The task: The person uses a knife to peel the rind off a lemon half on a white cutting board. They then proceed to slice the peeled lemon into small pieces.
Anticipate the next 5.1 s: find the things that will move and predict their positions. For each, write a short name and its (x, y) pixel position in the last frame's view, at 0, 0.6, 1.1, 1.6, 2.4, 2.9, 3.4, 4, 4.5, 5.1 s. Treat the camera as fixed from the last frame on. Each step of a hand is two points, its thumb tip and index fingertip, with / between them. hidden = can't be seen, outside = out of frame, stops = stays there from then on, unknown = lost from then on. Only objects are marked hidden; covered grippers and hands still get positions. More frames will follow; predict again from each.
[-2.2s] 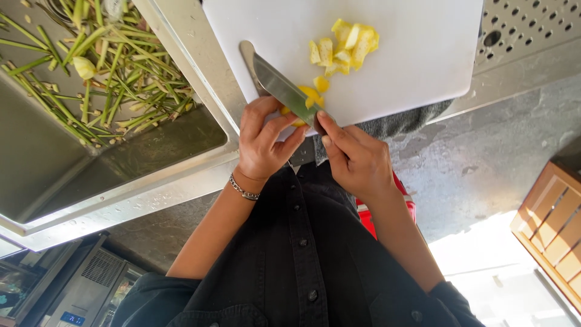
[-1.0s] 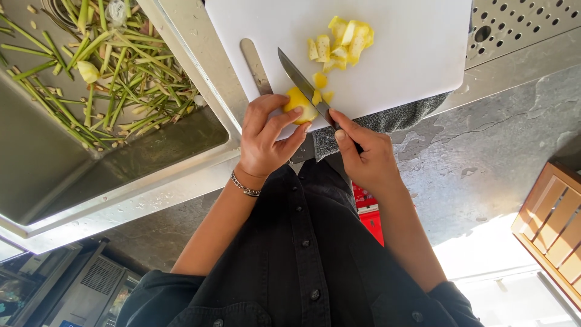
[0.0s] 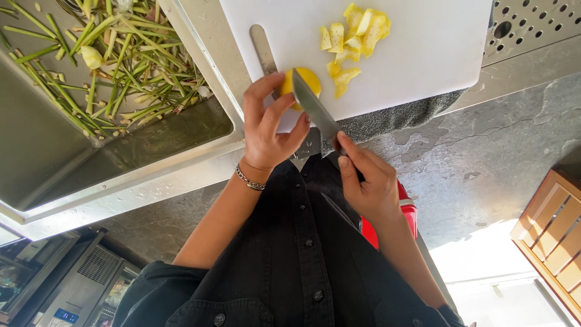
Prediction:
kitchen knife with black handle: (328, 125) (316, 113) (314, 105) (316, 104) (322, 103) (331, 113) (329, 137) (335, 121) (334, 128) (345, 137)
right hand: (343, 155)/(337, 134) (332, 144)/(327, 121) (331, 137)/(326, 115) (333, 134)/(327, 110) (338, 135)/(333, 112) (348, 144)/(343, 122) (346, 169)/(342, 147) (347, 152)/(343, 128) (350, 161)/(344, 140) (358, 165)/(350, 143)

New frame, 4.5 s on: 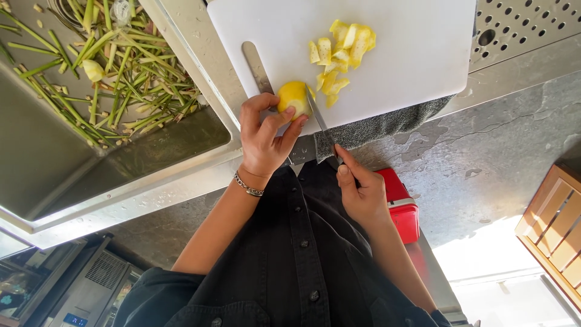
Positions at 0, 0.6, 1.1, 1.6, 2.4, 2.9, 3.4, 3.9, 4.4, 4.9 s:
kitchen knife with black handle: (328, 137) (339, 145) (320, 141) (317, 130) (316, 122) (321, 121) (329, 133) (330, 144) (321, 139) (329, 133)
right hand: (344, 168)/(338, 148) (351, 172)/(343, 151) (331, 166)/(328, 146) (327, 158)/(324, 135) (330, 153)/(328, 132) (334, 152)/(331, 131) (343, 162)/(339, 140) (344, 173)/(336, 154) (335, 167)/(330, 145) (342, 162)/(336, 142)

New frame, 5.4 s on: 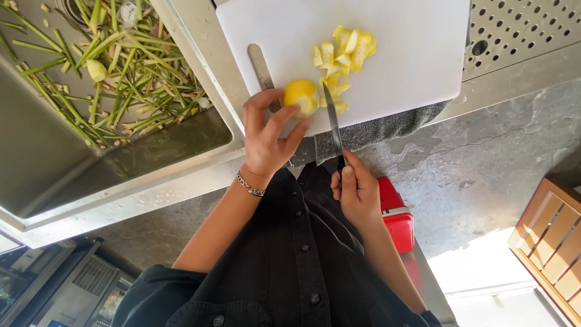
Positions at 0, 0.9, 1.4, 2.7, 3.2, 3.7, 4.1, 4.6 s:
kitchen knife with black handle: (337, 137) (341, 144) (328, 137) (314, 129) (312, 124) (311, 114) (316, 120) (322, 121)
left hand: (297, 112)/(297, 105) (298, 109)/(292, 105) (311, 118)/(293, 112) (299, 107)/(294, 108) stops
right hand: (350, 167)/(340, 148) (348, 174)/(341, 156) (338, 169)/(337, 146) (324, 158)/(320, 136) (323, 155)/(321, 132) (323, 146)/(321, 123) (329, 149)/(324, 127) (334, 148)/(329, 127)

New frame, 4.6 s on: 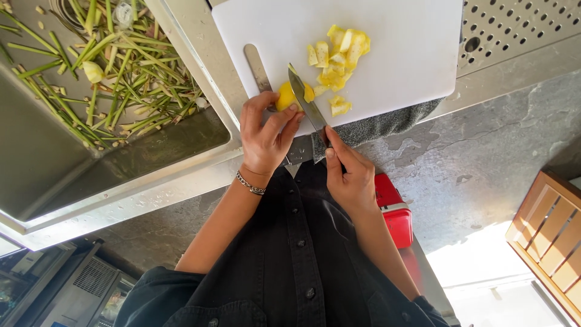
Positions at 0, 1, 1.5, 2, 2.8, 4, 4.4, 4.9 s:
kitchen knife with black handle: (319, 123) (333, 149) (329, 144) (319, 138) (311, 125) (315, 116) (330, 135) (333, 153)
right hand: (331, 149)/(326, 128) (349, 167)/(332, 155) (338, 173)/(331, 155) (331, 171)/(330, 147) (321, 151)/(317, 129) (328, 146)/(323, 123) (342, 162)/(332, 144) (345, 176)/(333, 158)

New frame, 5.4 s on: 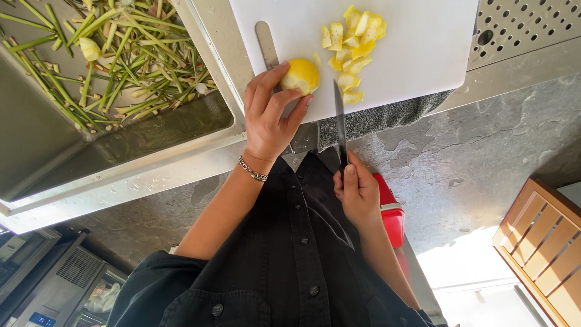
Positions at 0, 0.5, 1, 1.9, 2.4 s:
kitchen knife with black handle: (342, 140) (331, 139) (332, 135) (322, 115) (311, 95)
right hand: (349, 167)/(341, 147) (343, 166)/(335, 149) (345, 163)/(338, 142) (334, 141)/(332, 121) (324, 130)/(327, 110)

